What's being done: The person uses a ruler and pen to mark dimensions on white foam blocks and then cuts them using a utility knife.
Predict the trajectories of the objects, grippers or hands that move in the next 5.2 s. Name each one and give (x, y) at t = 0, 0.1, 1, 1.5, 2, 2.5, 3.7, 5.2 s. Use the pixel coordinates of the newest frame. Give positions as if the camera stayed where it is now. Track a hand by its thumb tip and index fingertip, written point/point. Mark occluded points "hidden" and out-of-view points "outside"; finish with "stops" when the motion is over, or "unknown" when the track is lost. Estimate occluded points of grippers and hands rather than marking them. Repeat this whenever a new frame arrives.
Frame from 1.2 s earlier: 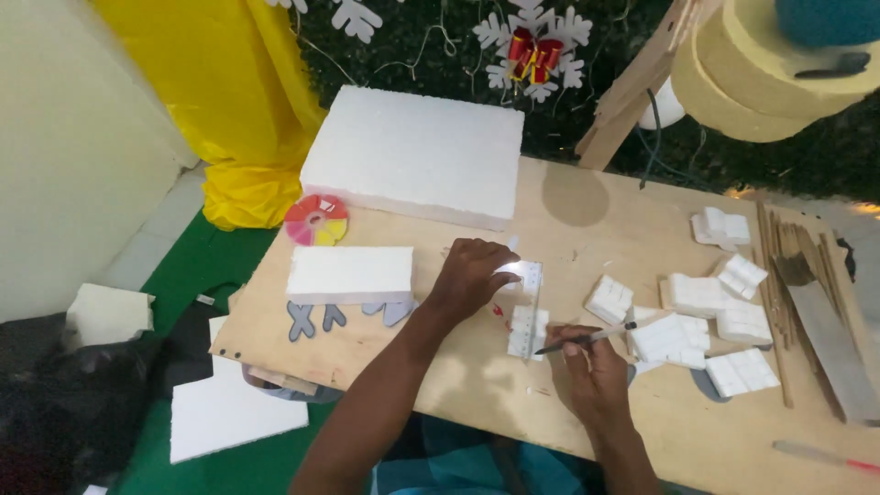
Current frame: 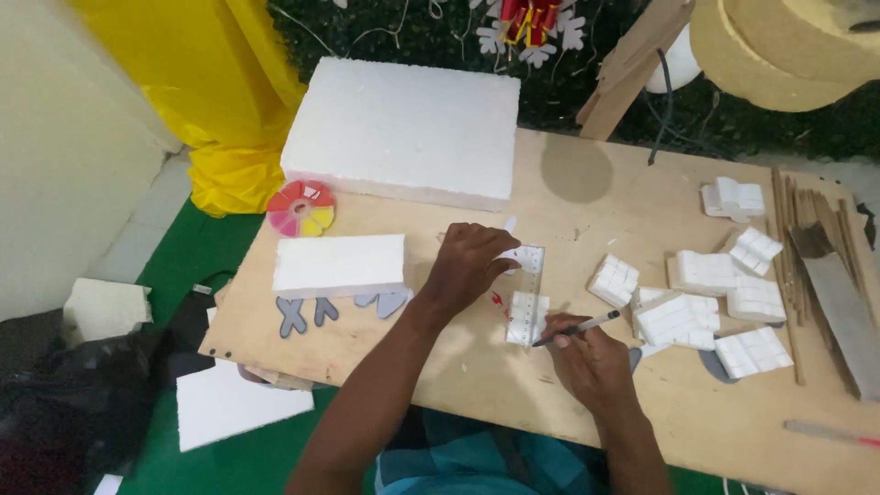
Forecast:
clear triangular ruler: (514, 287) (514, 287) (515, 287) (515, 288) (516, 288) (500, 276) (500, 293) (500, 298)
black and grey pen: (576, 329) (576, 328) (583, 327) (582, 326) (588, 326) (609, 333) (558, 322) (559, 323)
left hand: (514, 265)/(517, 248) (514, 267)/(516, 247) (515, 267)/(517, 248) (517, 268)/(516, 251) (514, 267)/(514, 250) (492, 255)/(491, 232) (499, 276)/(504, 255) (496, 280)/(500, 259)
right hand: (557, 341)/(551, 335) (554, 340)/(551, 334) (561, 333)/(558, 322) (561, 335)/(556, 326) (566, 331)/(564, 320) (586, 331)/(586, 319) (529, 348)/(548, 302) (533, 348)/(547, 300)

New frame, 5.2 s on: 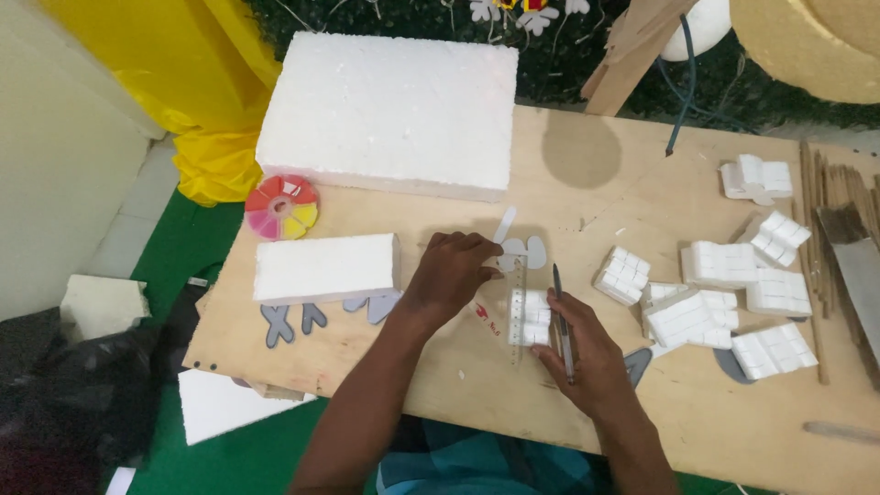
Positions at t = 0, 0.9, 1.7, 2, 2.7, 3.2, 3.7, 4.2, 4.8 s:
clear triangular ruler: (499, 296) (496, 286) (491, 308) (485, 309) (485, 313) (493, 321) (503, 323) (510, 314) (550, 305)
black and grey pen: (562, 323) (592, 330) (606, 335) (592, 335) (577, 323) (617, 341) (623, 337) (617, 333) (628, 319)
small white foam block with grid marks: (531, 318) (530, 317) (530, 317) (530, 317) (546, 325) (584, 333) (589, 331) (585, 325) (597, 315)
left hand: (495, 277)/(498, 254) (487, 266)/(489, 243) (484, 286)/(487, 264) (481, 291)/(490, 263) (480, 291)/(498, 272) (489, 299)/(496, 275) (496, 299)/(503, 278) (511, 275)/(516, 258) (564, 270)/(563, 259)
right hand: (534, 350)/(550, 299) (574, 335)/(580, 306) (588, 332)/(589, 315) (571, 343)/(566, 317) (538, 357)/(562, 299) (572, 367)/(602, 313) (576, 366)/(610, 310) (577, 360)/(611, 305) (592, 351)/(620, 296)

